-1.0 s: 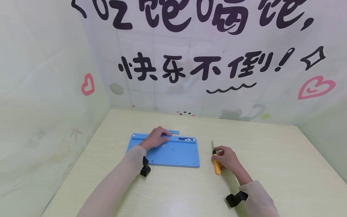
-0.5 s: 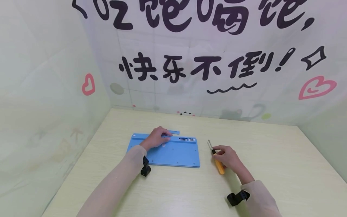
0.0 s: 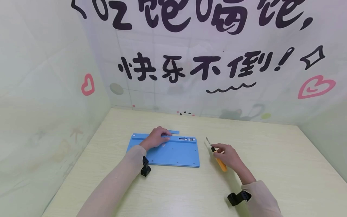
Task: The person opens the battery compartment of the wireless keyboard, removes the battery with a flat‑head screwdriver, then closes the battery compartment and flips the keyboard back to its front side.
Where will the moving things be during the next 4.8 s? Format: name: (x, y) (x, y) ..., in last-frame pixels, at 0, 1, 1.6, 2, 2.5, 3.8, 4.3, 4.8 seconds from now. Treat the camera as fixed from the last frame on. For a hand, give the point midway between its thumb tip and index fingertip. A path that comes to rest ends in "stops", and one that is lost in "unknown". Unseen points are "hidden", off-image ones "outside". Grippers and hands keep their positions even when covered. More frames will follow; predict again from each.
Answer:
orange-handled flat-head screwdriver: (216, 154) (208, 144) (205, 139) (204, 138) (203, 138) (194, 131) (196, 137) (200, 136)
right hand: (214, 151) (208, 145) (205, 140) (205, 140) (206, 139) (197, 130) (199, 137) (202, 137)

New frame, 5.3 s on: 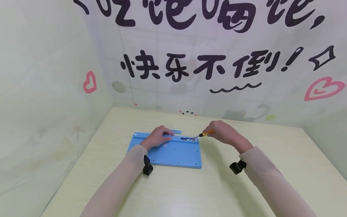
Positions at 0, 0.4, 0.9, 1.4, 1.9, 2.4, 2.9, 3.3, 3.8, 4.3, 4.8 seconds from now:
orange-handled flat-head screwdriver: (205, 134) (202, 132) (198, 130) (199, 129) (194, 131) (197, 130) (201, 130) (203, 131) (207, 139) (210, 147) (213, 151)
left hand: (173, 138) (173, 138) (173, 137) (173, 137) (174, 138) (174, 137) (173, 137) (173, 137) (173, 137) (178, 137) (189, 141)
right hand: (207, 136) (204, 134) (200, 131) (200, 130) (197, 128) (202, 129) (202, 131) (203, 132) (208, 140) (211, 148) (214, 155)

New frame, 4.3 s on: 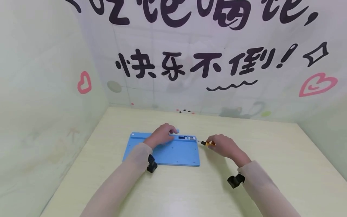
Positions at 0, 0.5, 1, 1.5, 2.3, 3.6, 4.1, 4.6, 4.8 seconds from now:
orange-handled flat-head screwdriver: (208, 145) (211, 149) (217, 154) (222, 157) (223, 158) (218, 157) (215, 144) stops
left hand: (176, 136) (187, 139) (187, 141) (186, 141) (185, 139) (187, 139) (187, 138) stops
right hand: (209, 146) (212, 153) (219, 159) (222, 160) (222, 160) (215, 156) (206, 158) (196, 156) (196, 155)

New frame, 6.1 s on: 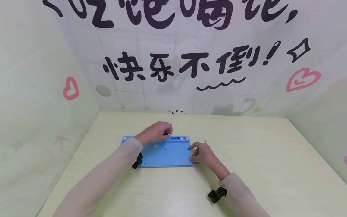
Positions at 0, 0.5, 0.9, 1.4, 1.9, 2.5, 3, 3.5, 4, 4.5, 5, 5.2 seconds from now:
small black battery: (166, 134) (162, 134) (157, 134) (153, 132) stops
left hand: (170, 136) (164, 136) (159, 135) (154, 133) (154, 132) (154, 133) (155, 133) (154, 135) (152, 138) stops
right hand: (189, 155) (189, 155) (189, 155) (190, 155) (190, 155) (190, 155) (190, 155) (190, 155) (190, 155) (189, 155) (186, 143) (183, 136)

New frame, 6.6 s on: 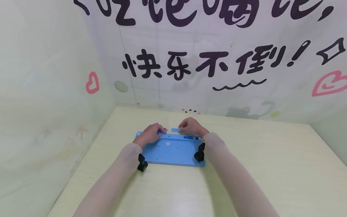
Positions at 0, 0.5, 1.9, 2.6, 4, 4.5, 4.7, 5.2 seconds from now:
blue battery compartment cover: (177, 130) (177, 130) (184, 129) (190, 134) (189, 137) stops
right hand: (180, 129) (180, 130) (186, 129) (193, 134) stops

